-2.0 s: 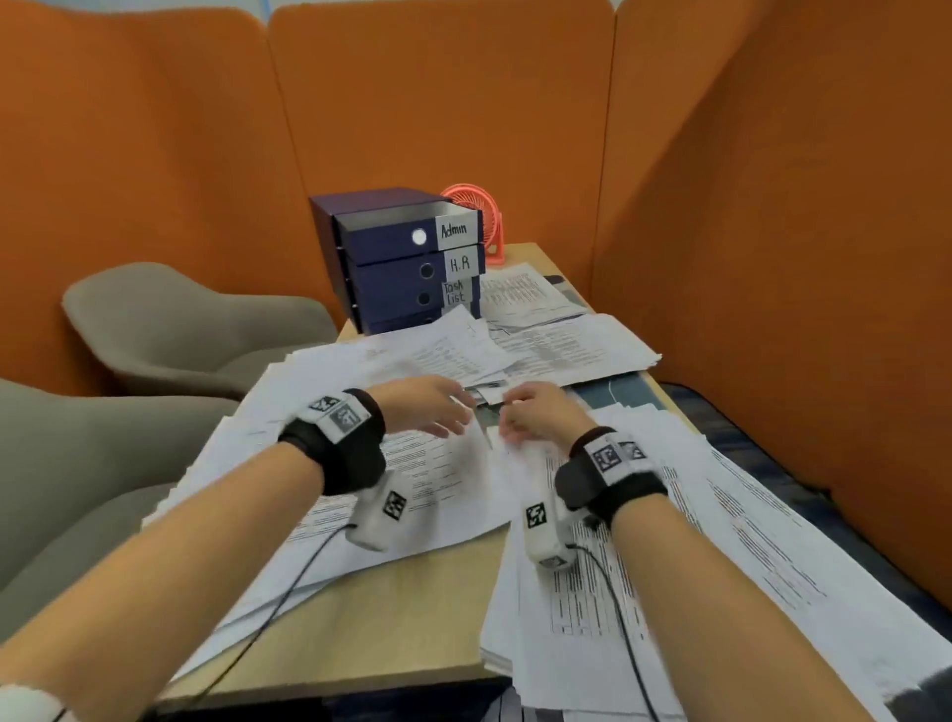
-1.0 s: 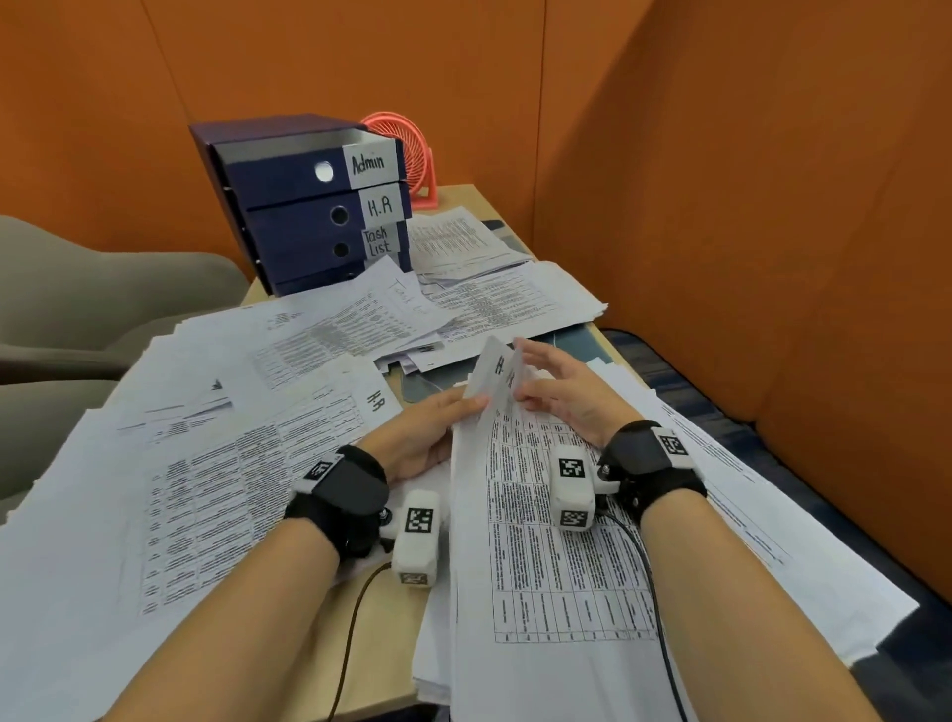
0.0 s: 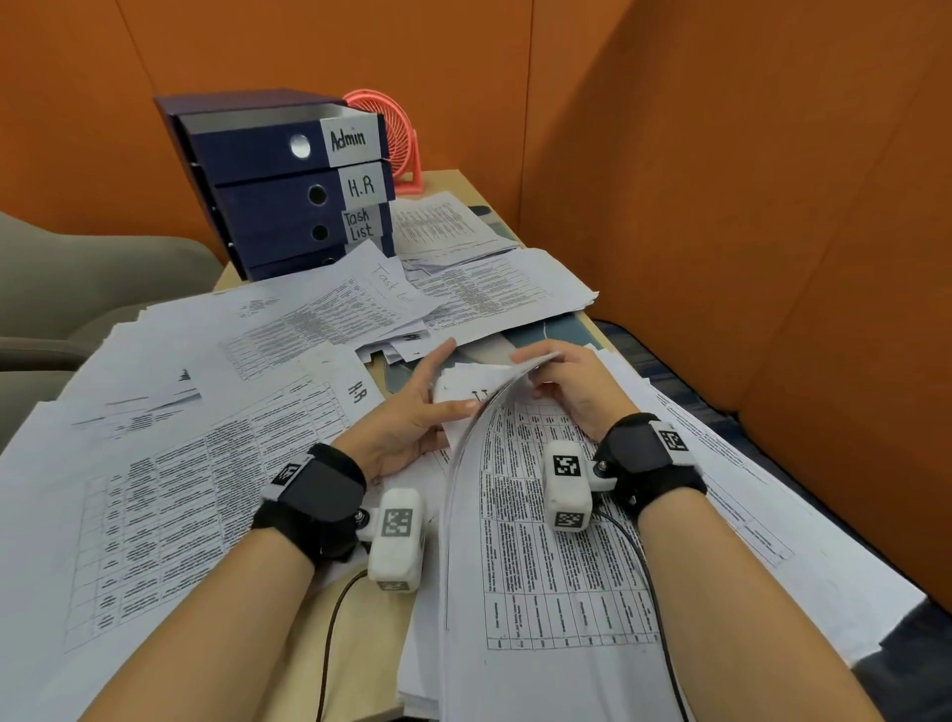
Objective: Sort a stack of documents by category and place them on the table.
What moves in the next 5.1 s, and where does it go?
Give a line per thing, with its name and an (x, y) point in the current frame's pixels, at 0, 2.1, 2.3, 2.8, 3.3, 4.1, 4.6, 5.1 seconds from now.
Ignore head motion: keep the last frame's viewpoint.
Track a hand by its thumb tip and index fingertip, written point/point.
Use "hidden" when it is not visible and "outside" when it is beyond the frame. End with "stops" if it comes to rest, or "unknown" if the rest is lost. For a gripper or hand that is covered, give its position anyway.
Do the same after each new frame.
printed sheets marked H.R: (558, 543) (204, 441) (299, 463) stops
printed sheet marked IT: (464, 399) (592, 590) (596, 546) (592, 528) (609, 530) (589, 519) (559, 450) (520, 199)
left hand: (474, 409)/(464, 345) (458, 407)/(469, 395) (471, 394)/(486, 387) (490, 315)/(509, 327) (457, 385)/(459, 387) (421, 351)/(408, 343) (352, 332)/(338, 320) (443, 246)/(447, 248)
right hand: (534, 383)/(514, 364) (376, 340)/(379, 345) (536, 324)/(499, 292) (556, 351)/(540, 326) (619, 343)/(600, 363) (561, 373)/(562, 367) (589, 305)/(576, 309) (604, 207)/(664, 192)

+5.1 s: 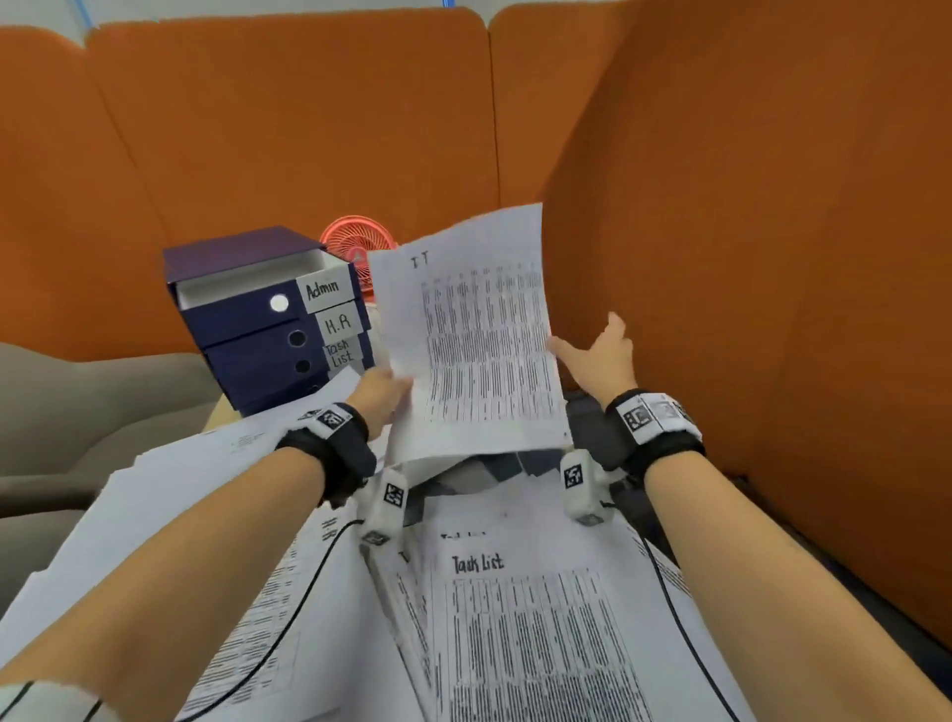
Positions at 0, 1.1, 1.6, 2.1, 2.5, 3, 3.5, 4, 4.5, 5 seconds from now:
printed sheet marked IT: (473, 339) (432, 331) (424, 344) stops
bunch of Task List sheets: (535, 640) (535, 640) (535, 640) (535, 640) (579, 681) (597, 684) (595, 663) (578, 655) (583, 670) (461, 459)
left hand: (409, 383)/(414, 382) (406, 349)/(402, 354) (363, 483)/(384, 461) (369, 452)/(376, 449) (451, 537)/(463, 527) (463, 557)/(459, 530) (454, 526)/(451, 500) (454, 529)/(444, 502) (479, 550)/(494, 527) (440, 456)/(439, 411)
right hand: (550, 342)/(606, 318) (506, 404)/(507, 409) (510, 570)/(480, 513) (527, 550)/(493, 511) (537, 549)/(525, 534) (547, 561)/(501, 514) (544, 505)/(547, 510) (543, 517)/(534, 523) (532, 527)/(514, 504) (512, 322)/(533, 334)

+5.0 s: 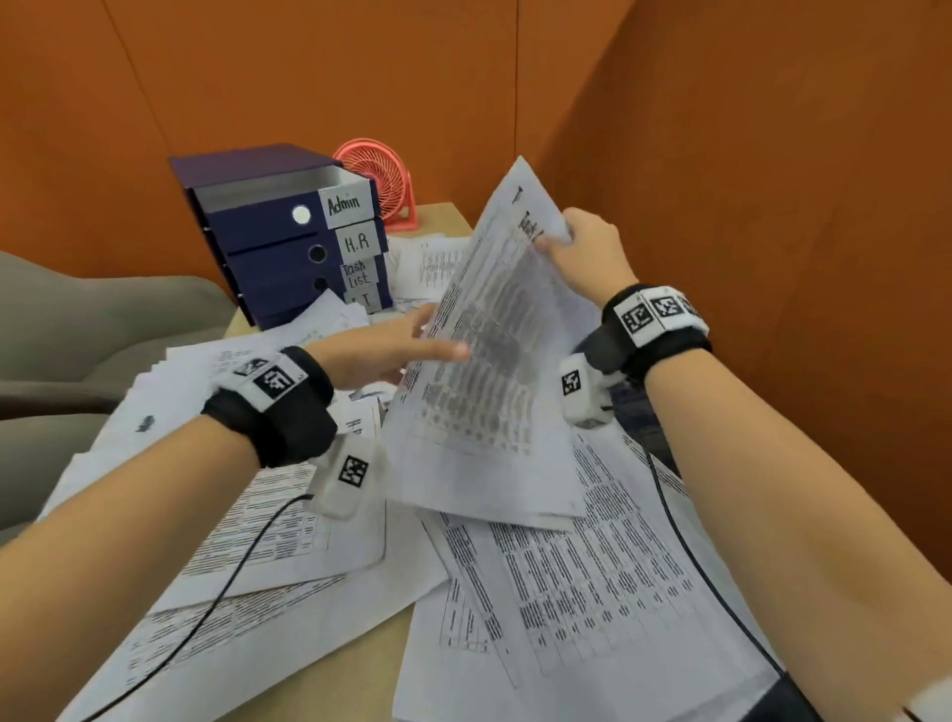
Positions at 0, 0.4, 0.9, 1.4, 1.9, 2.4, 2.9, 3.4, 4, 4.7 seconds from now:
bunch of Task List sheets: (483, 365) (428, 288) (350, 312) (270, 357) (267, 374) stops
bunch of Task List sheets: (595, 573) (595, 573) (595, 573) (595, 573) (556, 561) (570, 569) (578, 564) (558, 541) (477, 292) (204, 354)
left hand: (473, 349)/(466, 318) (334, 274)/(328, 255) (364, 357)/(371, 354) (321, 368)/(323, 370) (435, 450)/(438, 448) (447, 440)/(442, 444) (443, 451)/(445, 434) (475, 415)/(473, 396) (417, 315)/(428, 334) (283, 385)/(268, 396)
right hand: (539, 238)/(561, 249) (525, 276)/(530, 280) (432, 353)/(433, 363) (483, 473)/(465, 435) (487, 452)/(468, 415) (486, 443)/(483, 424) (523, 415)/(523, 420) (534, 413)/(501, 376) (600, 279)/(600, 296) (479, 457)/(464, 422)

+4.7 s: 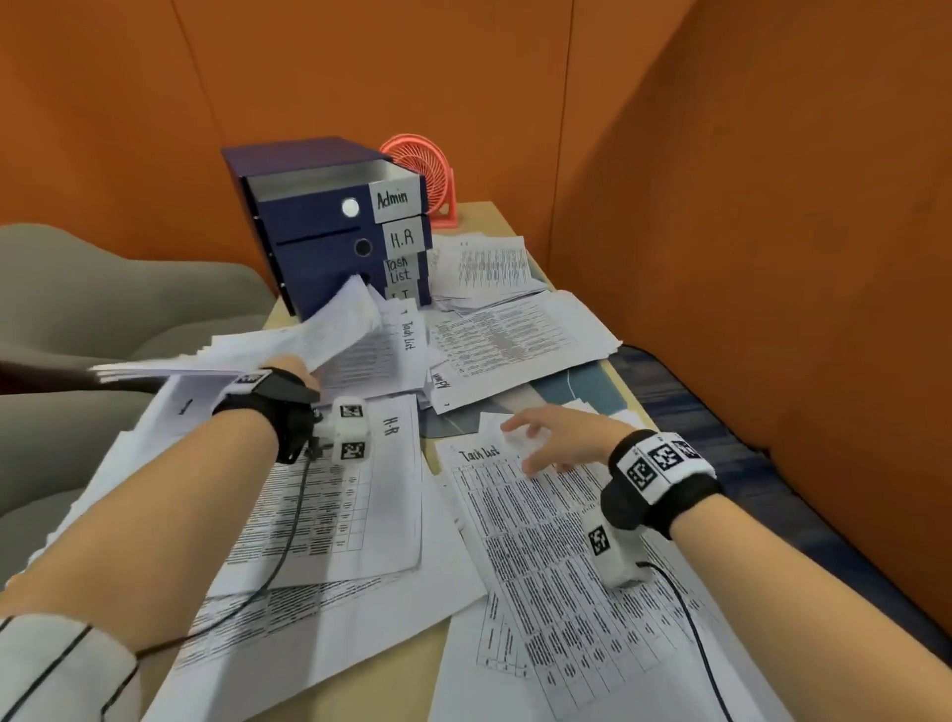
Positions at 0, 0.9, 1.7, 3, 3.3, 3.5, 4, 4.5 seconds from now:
bunch of Task List sheets: (253, 345) (290, 379) (290, 379) (290, 379) (290, 379) (290, 379) hidden hidden
printed sheet marked Task List: (558, 566) (578, 590) (607, 606) (550, 576) (554, 528) (534, 448) (379, 289) (297, 365)
left hand: (323, 379)/(307, 389) (517, 420)/(520, 436) (487, 429)/(502, 437) (484, 408)/(511, 438) (500, 458)/(519, 425) (479, 366)/(497, 340) (297, 299)/(232, 328) (285, 363)/(278, 366)
right hand: (521, 469)/(504, 430) (487, 467)/(521, 476) (571, 415)/(538, 422) (576, 436)/(560, 422) (575, 411)/(570, 345) (591, 313)/(580, 293) (504, 300)/(509, 294) (433, 335)/(440, 337)

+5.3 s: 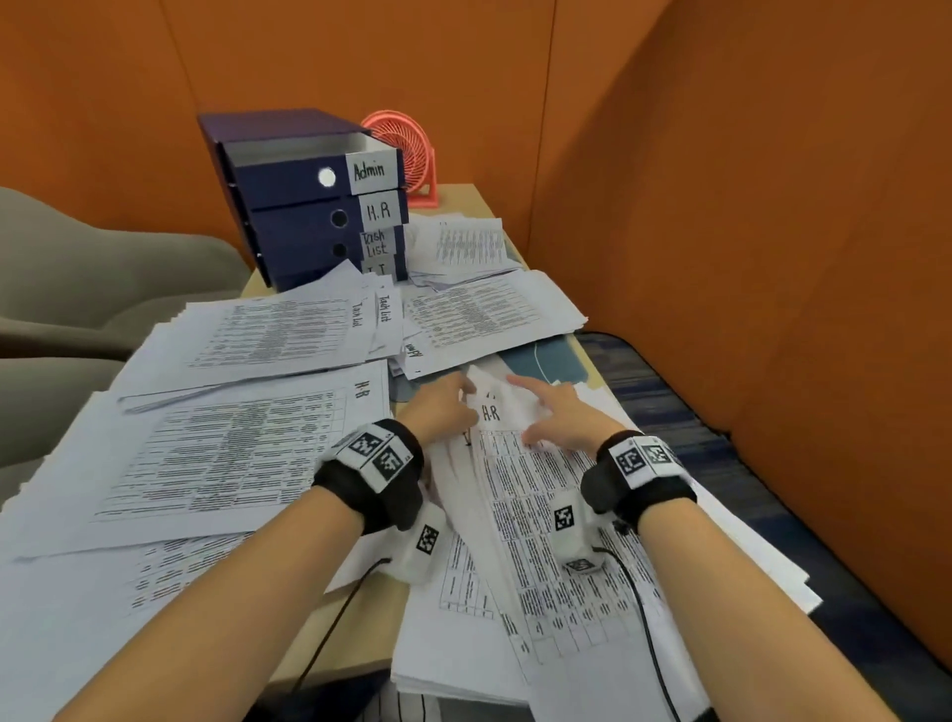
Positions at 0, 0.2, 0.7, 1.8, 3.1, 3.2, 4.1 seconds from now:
printed sheet marked H.R: (558, 536) (558, 544) (565, 545) (295, 459) (212, 481) stops
printed sheet marked IT: (469, 466) (471, 468) (484, 494) (571, 626) (579, 542) (583, 538) (599, 559)
bunch of Admin sheets: hidden hidden hidden hidden (500, 526) (503, 515) (526, 539)
left hand: (471, 413)/(478, 394) (479, 415)/(488, 411) (458, 426)/(472, 420) (377, 370)/(397, 348) (451, 420)/(449, 428) (451, 402)/(449, 410) (454, 420)/(460, 398)
right hand: (529, 441)/(505, 377) (510, 430)/(491, 390) (524, 431)/(510, 415) (403, 436)/(422, 445) (502, 395)/(506, 399) (515, 379)/(516, 384) (522, 406)/(514, 374)

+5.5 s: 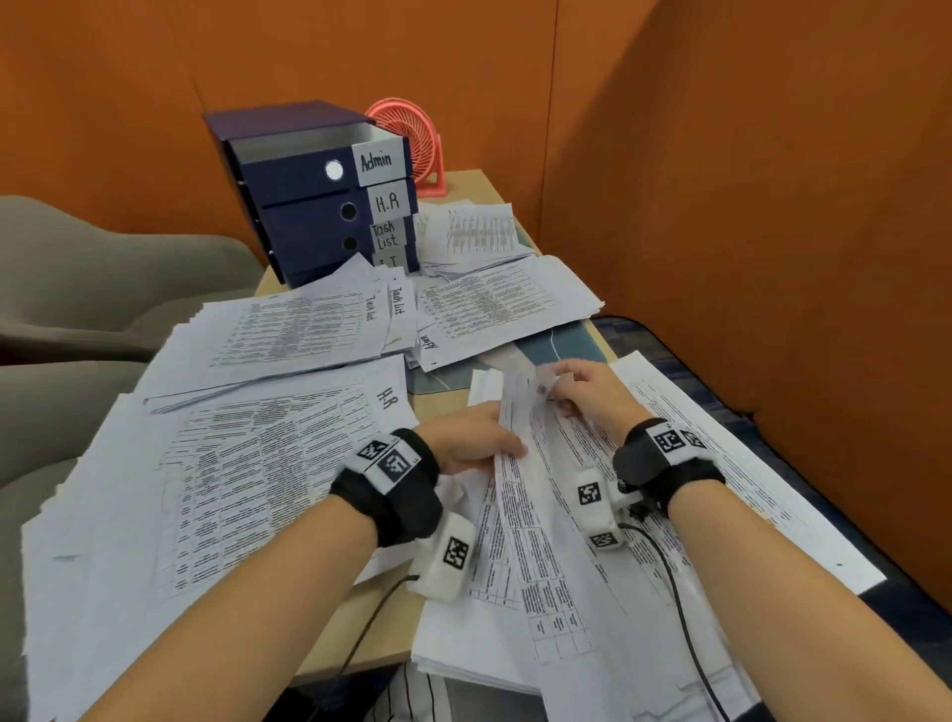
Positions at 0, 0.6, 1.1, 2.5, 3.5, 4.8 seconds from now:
printed sheet marked IT: (632, 551) (608, 532) (603, 523) (612, 515) (535, 205) (454, 224)
bunch of Admin sheets: (558, 536) (512, 332) (504, 121) (482, 305) stops
printed sheet marked Admin: hidden hidden (508, 451) (508, 448) (598, 507) (606, 483)
left hand: (523, 450)/(540, 438) (429, 285)/(437, 272) (405, 141)/(389, 143) (486, 407)/(495, 384) (484, 336)/(474, 342) (491, 345)/(489, 358)
right hand: (557, 388)/(538, 377) (547, 390)/(549, 368) (553, 257)/(560, 264) (580, 366)/(572, 371) (589, 290)/(585, 291) (518, 353)/(503, 348)

